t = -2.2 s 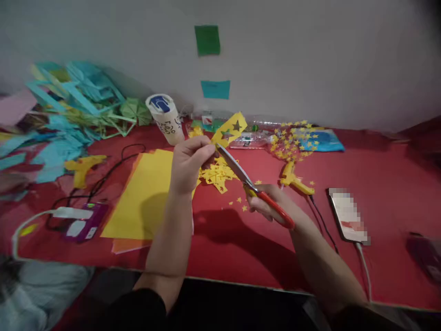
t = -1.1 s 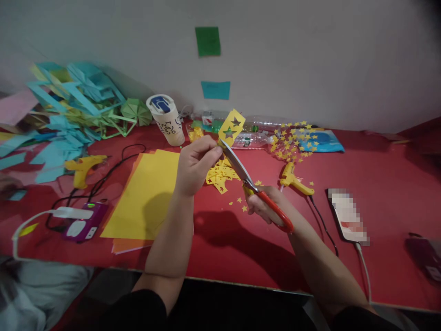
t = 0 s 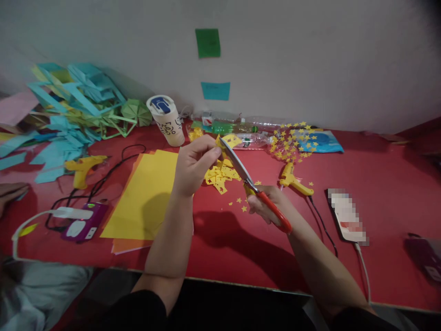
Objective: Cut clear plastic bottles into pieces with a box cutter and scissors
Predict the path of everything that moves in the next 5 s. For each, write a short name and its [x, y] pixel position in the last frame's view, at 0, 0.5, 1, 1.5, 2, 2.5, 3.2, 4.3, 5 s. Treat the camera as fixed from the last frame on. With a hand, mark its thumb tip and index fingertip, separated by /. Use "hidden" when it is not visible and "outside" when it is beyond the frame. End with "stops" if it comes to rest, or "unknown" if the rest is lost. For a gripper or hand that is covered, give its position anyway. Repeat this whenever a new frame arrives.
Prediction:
red and yellow handled scissors: [253, 187] [257, 180] [273, 173] [290, 167] [288, 169] [256, 186] [252, 188] [249, 188] [249, 189]
small yellow paper star: [218, 142] [237, 168] [252, 189] [258, 181] [255, 168] [221, 146] [216, 144] [211, 143] [209, 143]
left hand: [217, 149]/[218, 163] [218, 165]/[214, 172] [248, 192]/[244, 201] [255, 178]/[253, 184] [251, 169]/[249, 174] [216, 147]/[217, 155] [212, 142]/[212, 152] [209, 140]/[207, 149] [209, 139]/[204, 151]
right hand: [239, 198]/[255, 208] [240, 187]/[259, 200] [251, 190]/[255, 193] [257, 182]/[260, 185] [258, 180]/[263, 190] [245, 201]/[250, 206] [244, 204]/[250, 208] [238, 200]/[256, 210] [237, 201]/[254, 211]

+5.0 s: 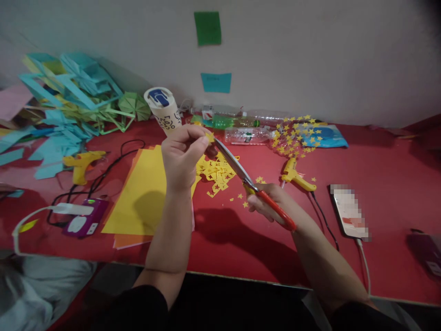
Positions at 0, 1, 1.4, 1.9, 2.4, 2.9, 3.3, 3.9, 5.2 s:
red and yellow handled scissors: [252, 185] [269, 169] [273, 166] [266, 169] [261, 184] [256, 156] [246, 152] [253, 155] [253, 155]
yellow and black box cutter: [221, 155] [221, 155] [221, 155] [221, 155] [221, 155] [221, 155] [221, 155] [216, 151] [241, 161]
clear bottle with green label and white cap: [248, 136] [248, 136] [248, 136] [248, 136] [248, 136] [248, 136] [248, 136] [248, 136] [228, 150]
left hand: [210, 133]/[205, 145] [245, 190]/[243, 192] [241, 189]/[241, 184] [219, 179]/[218, 168] [218, 177]/[221, 175] [218, 180]/[222, 170] [240, 183]/[241, 178] [248, 187]/[247, 182] [215, 131]/[220, 139]
right hand: [239, 198]/[256, 207] [257, 176]/[273, 187] [261, 172]/[278, 185] [265, 183]/[278, 189] [268, 193]/[269, 198] [258, 161]/[263, 160] [246, 151]/[246, 151] [223, 155]/[221, 152] [249, 152]/[240, 135]

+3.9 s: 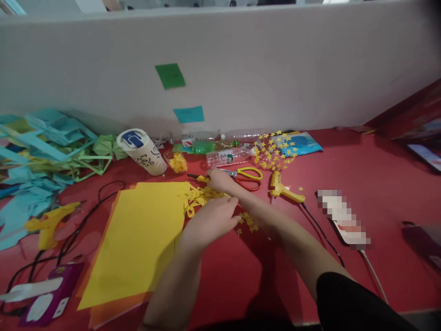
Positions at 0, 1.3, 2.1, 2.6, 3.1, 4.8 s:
yellow and black box cutter: [202, 178] [227, 187] [202, 137] [207, 133] [245, 191] [242, 237]
clear bottle with green label and white cap: [229, 157] [213, 176] [220, 161] stops
clear uncapped plastic bottle: [197, 138] [197, 138] [196, 140] [196, 132] [221, 190] [215, 188]
red and white bottle label: [187, 140] [187, 140] [187, 141] [191, 133] [216, 192] [215, 204]
left hand: [237, 216]/[237, 209] [194, 164]/[202, 169] [208, 184]/[211, 178] [215, 192]/[218, 186] [198, 204]/[197, 188] [227, 237]/[211, 219]
right hand: [210, 181]/[207, 178] [233, 176]/[221, 161] [208, 140]/[207, 135] [210, 140]/[212, 127] [251, 185]/[235, 167] [239, 242]/[239, 238]

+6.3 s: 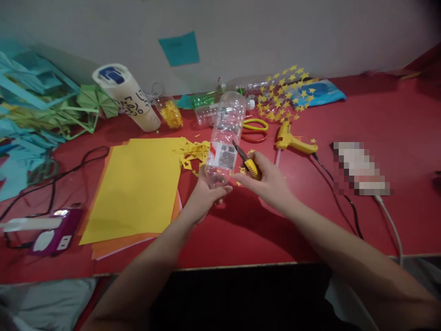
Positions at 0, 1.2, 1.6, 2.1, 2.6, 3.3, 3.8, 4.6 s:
yellow and black box cutter: [249, 164] [237, 181] [260, 159] [313, 142] [345, 131] [234, 126] [251, 171] [255, 169]
clear uncapped plastic bottle: [225, 140] [255, 162] [253, 205] [207, 124] [188, 121] [152, 117] [179, 126] [200, 134]
red and white bottle label: [223, 155] [228, 173] [243, 197] [244, 150] [278, 155] [208, 124] [203, 136] [203, 136]
left hand: [235, 187]/[216, 173] [234, 189]/[227, 176] [234, 220]/[233, 189] [197, 160]/[191, 151] [185, 150]/[181, 149] [164, 153]/[174, 149] [177, 153]/[183, 152] [193, 160]/[196, 158]
right hand: [230, 175]/[245, 171] [245, 175]/[233, 176] [257, 164]/[264, 165] [299, 128]/[307, 132] [345, 109]/[355, 116] [221, 110]/[224, 112] [240, 148]/[239, 155] [253, 152]/[256, 152]

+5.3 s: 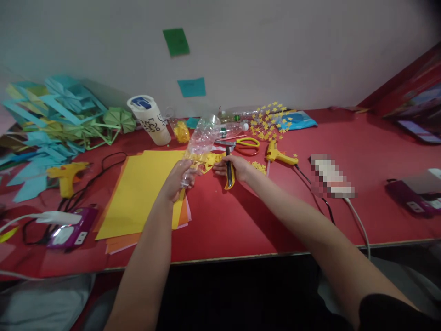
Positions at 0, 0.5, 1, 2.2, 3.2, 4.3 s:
yellow and black box cutter: [229, 169] [249, 175] [230, 186] [230, 182] [228, 179] [221, 175]
clear uncapped plastic bottle: [201, 147] [214, 173] [213, 174] [212, 174] [213, 172] [216, 173]
left hand: [193, 161]/[191, 163] [202, 178]/[200, 175] [202, 186]/[201, 181] [204, 191]/[199, 175] [210, 190]/[200, 174] [212, 190]/[204, 177]
right hand: [222, 161]/[221, 160] [240, 174]/[246, 174] [231, 190]/[231, 194] [233, 187]/[233, 188] [236, 182]/[234, 184] [230, 176]/[231, 181]

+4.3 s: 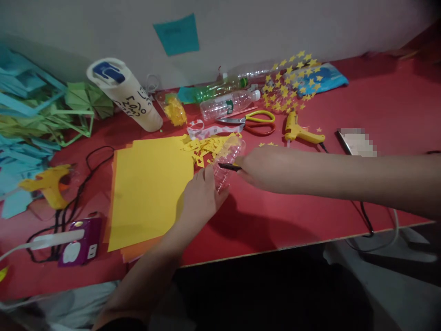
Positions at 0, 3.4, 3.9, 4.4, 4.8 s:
clear uncapped plastic bottle: [226, 163] [231, 155] [231, 155] [231, 156] [228, 157]
left hand: [224, 184]/[212, 169] [228, 178]/[216, 169] [229, 179]/[219, 171] [228, 177]/[217, 168] [228, 175]/[214, 165]
right hand: [247, 169]/[248, 174] [257, 172]/[244, 171] [235, 160]/[234, 171] [254, 175]/[241, 173] [243, 175]/[240, 175]

